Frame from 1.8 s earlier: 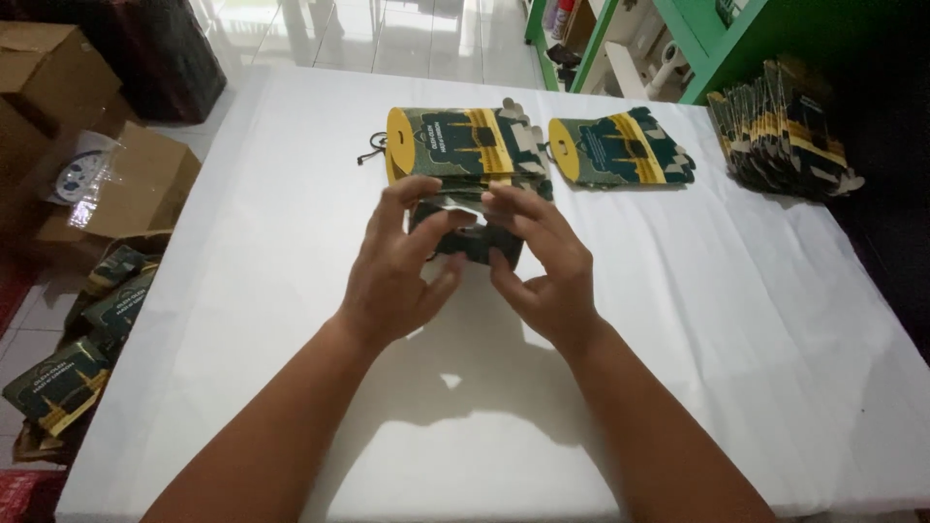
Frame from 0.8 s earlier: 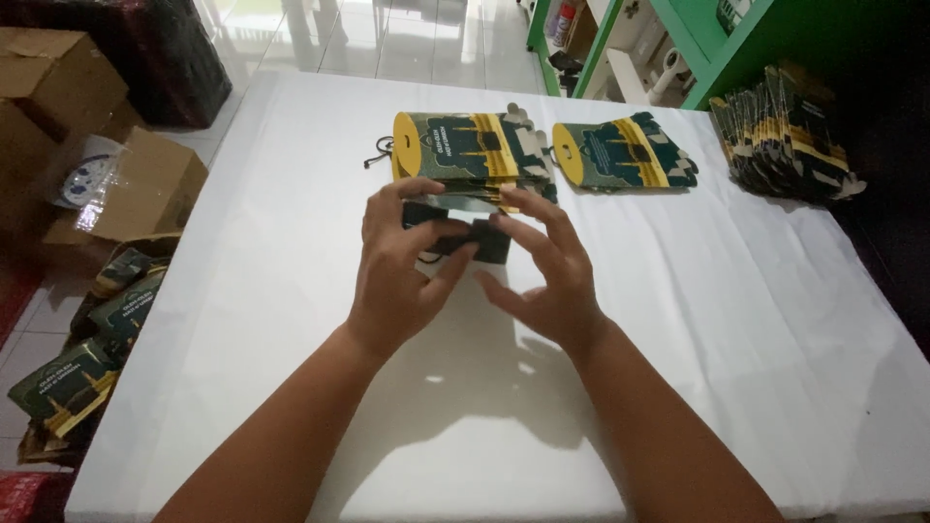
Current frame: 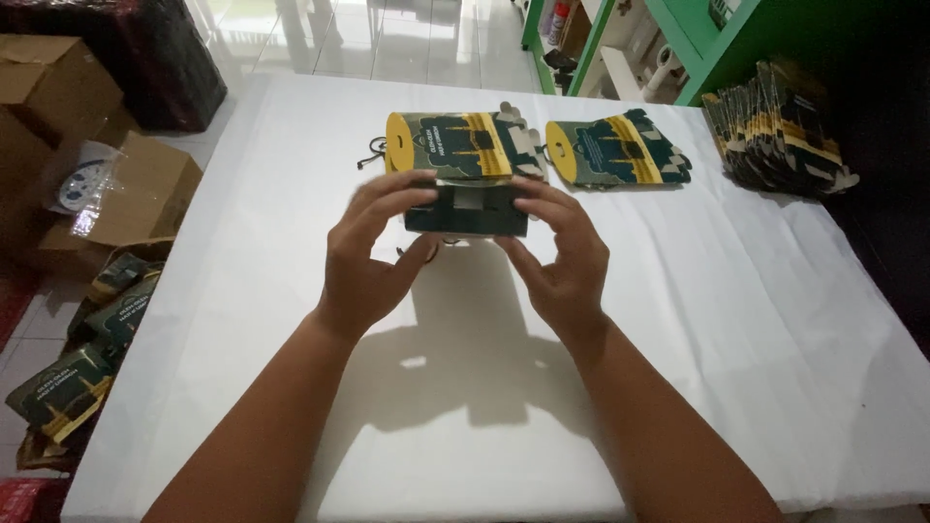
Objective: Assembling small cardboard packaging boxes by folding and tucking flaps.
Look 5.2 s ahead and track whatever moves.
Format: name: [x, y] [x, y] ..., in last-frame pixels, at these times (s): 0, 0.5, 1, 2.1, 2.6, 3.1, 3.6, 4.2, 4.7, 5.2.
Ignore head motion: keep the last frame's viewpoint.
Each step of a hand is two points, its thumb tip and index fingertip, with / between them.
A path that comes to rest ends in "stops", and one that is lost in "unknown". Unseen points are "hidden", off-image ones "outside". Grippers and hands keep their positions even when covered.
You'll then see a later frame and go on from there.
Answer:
green and yellow cardboard box: [465, 212] [469, 240] [476, 250] [461, 234] [469, 249] [475, 243] [469, 173] [464, 228] [448, 230] [466, 253]
left hand: [437, 230]/[430, 190] [488, 301]/[468, 220] [483, 306]/[477, 262] [452, 279]/[406, 170] [469, 280]/[450, 229] [476, 275]/[452, 219] [421, 215]/[376, 176] [492, 264]/[441, 176] [482, 270]/[420, 165] [480, 300]/[459, 194]
right hand: [498, 234]/[521, 200] [554, 330]/[484, 236] [478, 259]/[496, 216] [476, 276]/[508, 200] [480, 277]/[494, 226] [489, 271]/[502, 225] [498, 222]/[570, 169] [493, 229]/[519, 192] [520, 212]/[519, 213] [525, 247]/[493, 244]

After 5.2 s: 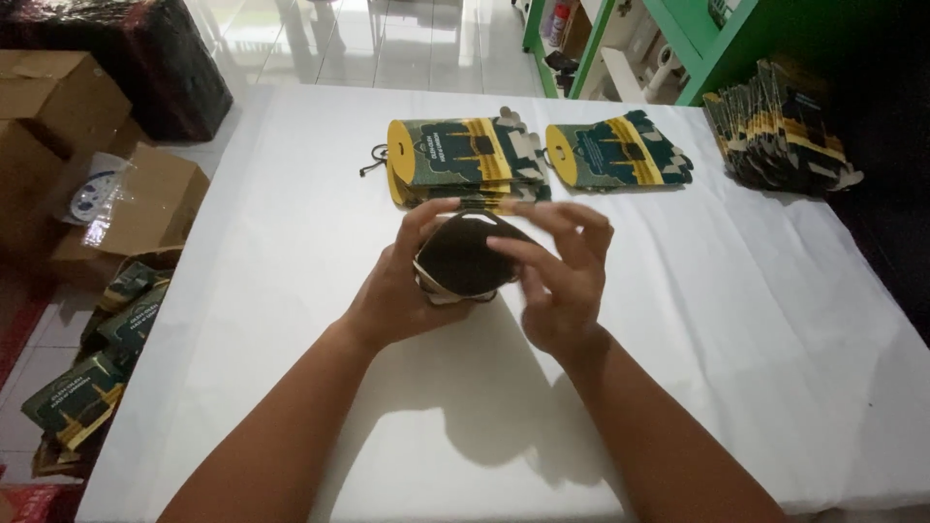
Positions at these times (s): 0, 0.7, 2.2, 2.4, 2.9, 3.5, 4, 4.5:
green and yellow cardboard box: [465, 257] [468, 243] [464, 246] [467, 244] [472, 246] [357, 209] [109, 341] [95, 335]
left hand: [481, 304]/[457, 199] [448, 247]/[454, 211] [459, 245]/[462, 235] [450, 245]/[455, 237] [454, 250]/[459, 231] [330, 272]/[309, 205] [29, 317]/outside [400, 241]/[393, 201]
right hand: [523, 250]/[491, 249] [488, 249]/[487, 227] [465, 254]/[463, 222] [495, 245]/[498, 216] [488, 260]/[527, 216] [455, 311]/[454, 276] [456, 307]/[447, 293] [457, 282]/[457, 270]

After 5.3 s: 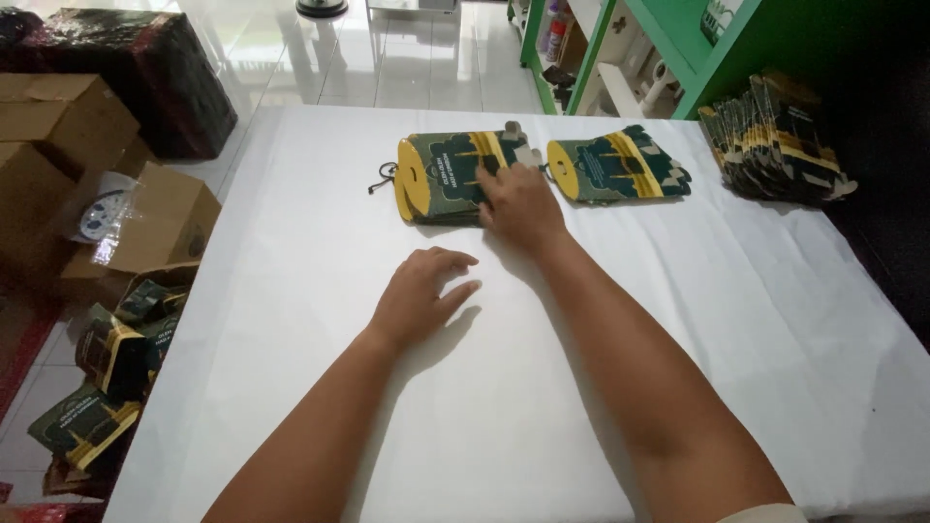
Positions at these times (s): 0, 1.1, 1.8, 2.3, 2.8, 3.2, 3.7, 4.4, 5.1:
green and yellow cardboard box: [468, 167] [479, 209] [448, 246] [457, 249] [470, 266] [471, 265] [466, 253] [476, 250] [476, 249]
left hand: [475, 282]/[475, 261] [431, 235]/[370, 180] [490, 295]/[413, 180] [489, 292]/[407, 191] [451, 279]/[450, 260] [434, 266]/[448, 261] [427, 234]/[440, 218] [472, 300]/[453, 255] [464, 293]/[466, 278]
right hand: [483, 204]/[480, 175] [525, 232]/[558, 205] [459, 278]/[466, 214] [488, 288]/[517, 236] [489, 277]/[485, 251] [513, 268]/[500, 257] [493, 290]/[492, 256] [471, 286]/[478, 266] [480, 290]/[493, 275]

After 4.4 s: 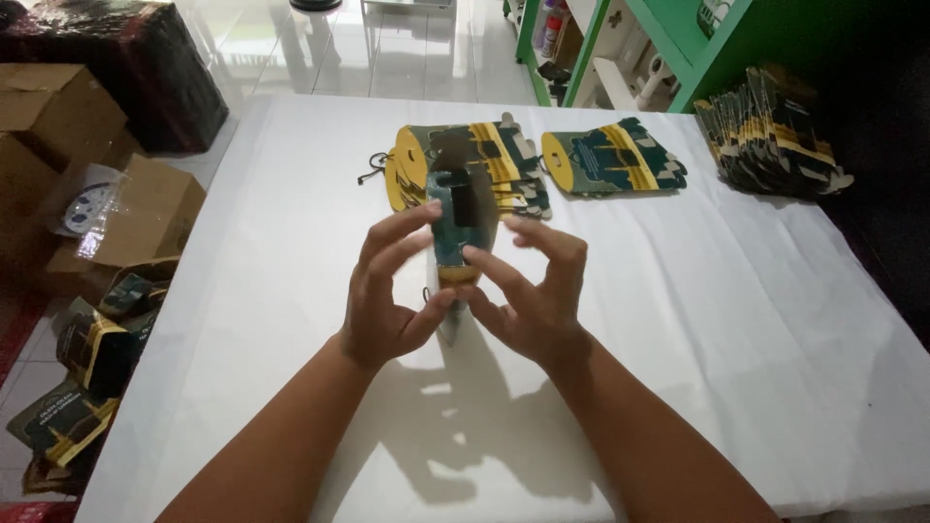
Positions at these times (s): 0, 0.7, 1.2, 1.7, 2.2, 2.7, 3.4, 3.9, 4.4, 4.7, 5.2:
green and yellow cardboard box: [461, 240] [461, 238] [456, 228] [478, 230] [456, 244] [457, 244] [450, 222] [487, 247] [478, 246] stops
left hand: [457, 292]/[436, 244] [448, 285]/[450, 269] [410, 252]/[392, 180] [472, 285]/[458, 246] [464, 297]/[470, 270] [458, 288]/[463, 274] [441, 248]/[416, 227] [460, 272]/[461, 252] [464, 271]/[438, 266] stops
right hand: [457, 278]/[464, 257] [465, 282]/[479, 267] [471, 266]/[501, 240] [502, 234]/[489, 211] [463, 280]/[472, 257] [459, 281]/[462, 266] [488, 316]/[485, 243] [468, 266]/[486, 257] [482, 243]/[487, 247] [482, 247]/[488, 257] [491, 255]/[485, 252]

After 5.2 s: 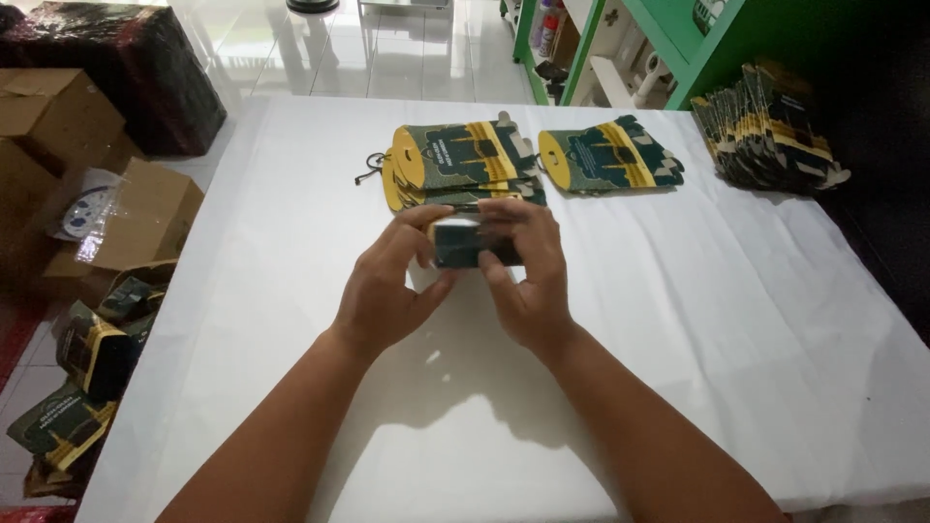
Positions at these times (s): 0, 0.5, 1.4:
green and yellow cardboard box: [471, 243] [454, 253] [443, 242]
left hand: [459, 270]/[431, 261] [452, 262]/[451, 248] [455, 265]/[452, 253]
right hand: [487, 253]/[481, 250] [468, 262]/[460, 238] [457, 268]/[465, 233]

